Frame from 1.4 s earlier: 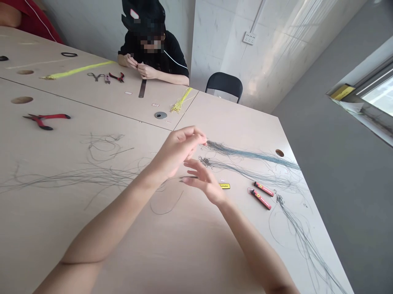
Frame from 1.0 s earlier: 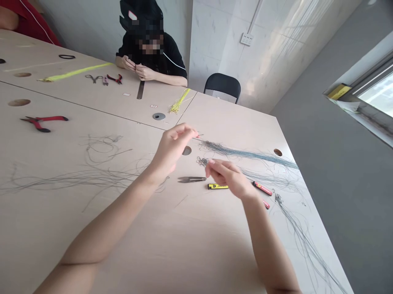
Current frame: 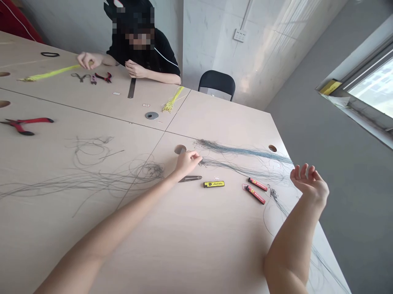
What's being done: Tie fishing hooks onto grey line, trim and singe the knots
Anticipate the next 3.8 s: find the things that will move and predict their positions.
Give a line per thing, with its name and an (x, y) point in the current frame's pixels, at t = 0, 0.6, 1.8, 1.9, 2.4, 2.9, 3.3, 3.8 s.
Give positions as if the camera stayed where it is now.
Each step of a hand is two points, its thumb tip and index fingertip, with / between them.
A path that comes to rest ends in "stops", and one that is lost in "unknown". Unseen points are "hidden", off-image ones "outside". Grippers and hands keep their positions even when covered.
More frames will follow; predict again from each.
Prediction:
grey fishing line strand: hidden hidden hidden hidden (144, 156) (130, 141) (120, 145) (132, 143)
left hand: (200, 158)/(196, 163) (200, 160)/(196, 164) (141, 158)/(140, 155) (139, 160)/(138, 158) (145, 155)/(145, 156) (126, 118)/(124, 119) (78, 95)/(76, 104) (103, 101)/(103, 101)
right hand: (310, 173)/(311, 169) (324, 172)/(317, 164) (151, 218)/(159, 217) (151, 218)/(159, 217) (151, 218)/(159, 217) (152, 219)/(158, 219) (155, 174)/(154, 166) (136, 136)/(134, 147)

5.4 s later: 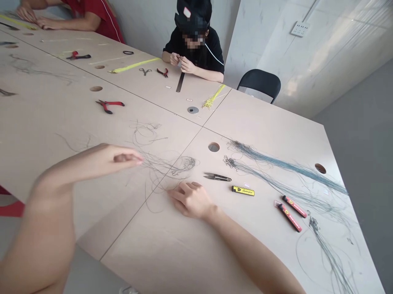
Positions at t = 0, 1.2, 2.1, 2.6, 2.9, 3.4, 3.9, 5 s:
grey fishing line strand: (154, 189) (158, 200) stops
right hand: (173, 200)/(170, 194) (186, 182)/(183, 182) (195, 177)/(187, 168) (198, 176)/(190, 166) (198, 176)/(190, 168) (196, 177)/(188, 170) (196, 177)/(190, 170) (201, 174)/(194, 166)

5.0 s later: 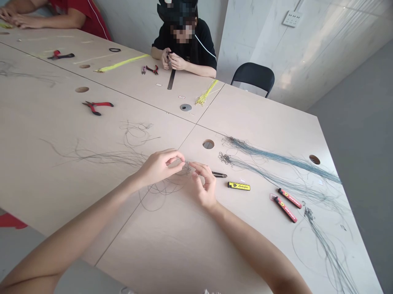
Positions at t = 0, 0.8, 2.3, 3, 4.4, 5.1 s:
grey fishing line strand: (152, 203) (153, 203) (153, 203) (153, 204) (165, 265) (245, 218)
small fishing hook: hidden hidden (188, 169) (185, 170) (206, 156) (259, 169)
left hand: (182, 163)/(180, 164) (184, 164)/(181, 168) (184, 167)/(179, 173) (182, 156)/(179, 160) (202, 169)/(193, 170) (252, 164)/(246, 173)
right hand: (194, 172)/(187, 165) (195, 171)/(188, 167) (189, 169)/(187, 170) (186, 172)/(184, 172) (212, 158)/(213, 156) (297, 150)/(290, 137)

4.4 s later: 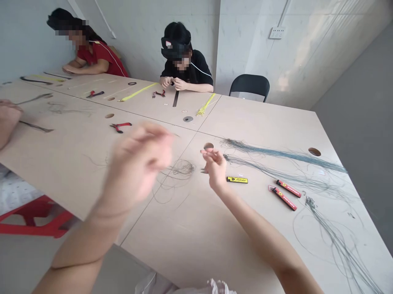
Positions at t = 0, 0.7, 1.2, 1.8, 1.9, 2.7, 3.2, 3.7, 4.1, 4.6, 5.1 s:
grey fishing line strand: (163, 196) (224, 186) (216, 180) (215, 181) (216, 182) (215, 179) (217, 177) stops
small fishing hook: (201, 152) (235, 152) (226, 146) (226, 146) (226, 148) (227, 139) (222, 141) stops
left hand: (183, 145)/(179, 147) (230, 149)/(225, 156) (222, 143)/(217, 150) (223, 145)/(223, 152) (224, 148)/(223, 153) (221, 136)/(226, 146) (219, 139)/(220, 152) (217, 142)/(213, 153) (222, 150)/(212, 160) (206, 140)/(213, 162) (222, 139)/(225, 143)
right hand: (206, 153)/(207, 152) (255, 133)/(253, 125) (234, 133)/(238, 135) (228, 142)/(231, 150) (227, 144)/(232, 153) (228, 137)/(229, 144) (225, 139)/(222, 144) (224, 143)/(220, 147) (225, 142)/(225, 147) (225, 141)/(227, 146) (224, 143)/(223, 148)

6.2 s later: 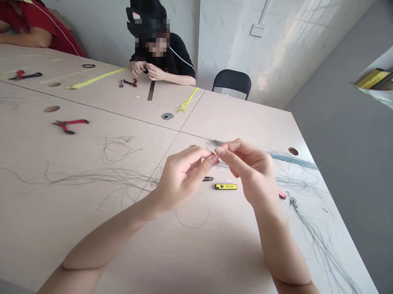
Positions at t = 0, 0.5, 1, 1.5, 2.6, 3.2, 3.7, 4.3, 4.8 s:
metal thread snips: (207, 179) (207, 179) (207, 179) (195, 180) (233, 182) (233, 182) (225, 175) hidden hidden
grey fishing line strand: (208, 208) (208, 209) (204, 219) (182, 245) (192, 234) (191, 234) (190, 236) (183, 243) (185, 245)
small fishing hook: (216, 153) (216, 154) (209, 151) hidden (221, 163) (221, 162) (218, 158) hidden hidden
left hand: (215, 157)/(214, 170) (214, 155)/(216, 168) (207, 149)/(209, 160) (212, 155)/(213, 166) (216, 164)/(219, 174) (217, 164)/(219, 175) (214, 159)/(214, 172) (218, 161)/(216, 175) (218, 162)/(215, 176)
right hand: (217, 149)/(219, 158) (234, 141)/(237, 150) (242, 159)/(234, 160) (197, 183)/(193, 183) (232, 162)/(223, 180) (229, 160)/(224, 180) (220, 156)/(218, 170) (197, 178)/(192, 171) (199, 175)/(196, 167)

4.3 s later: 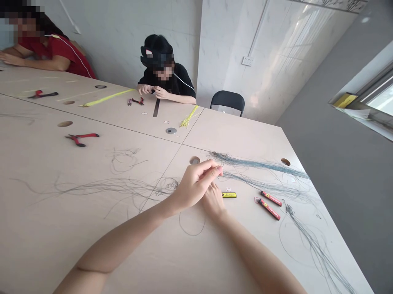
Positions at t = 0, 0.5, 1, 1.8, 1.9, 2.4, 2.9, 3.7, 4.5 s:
yellow lighter: (228, 195) (228, 195) (226, 194) (232, 173) (230, 172) (227, 172) stops
right hand: (199, 187)/(195, 180) (201, 183)/(198, 176) (229, 198)/(222, 195) (233, 154)/(228, 176) (230, 155)/(226, 177) (225, 161)/(224, 177) stops

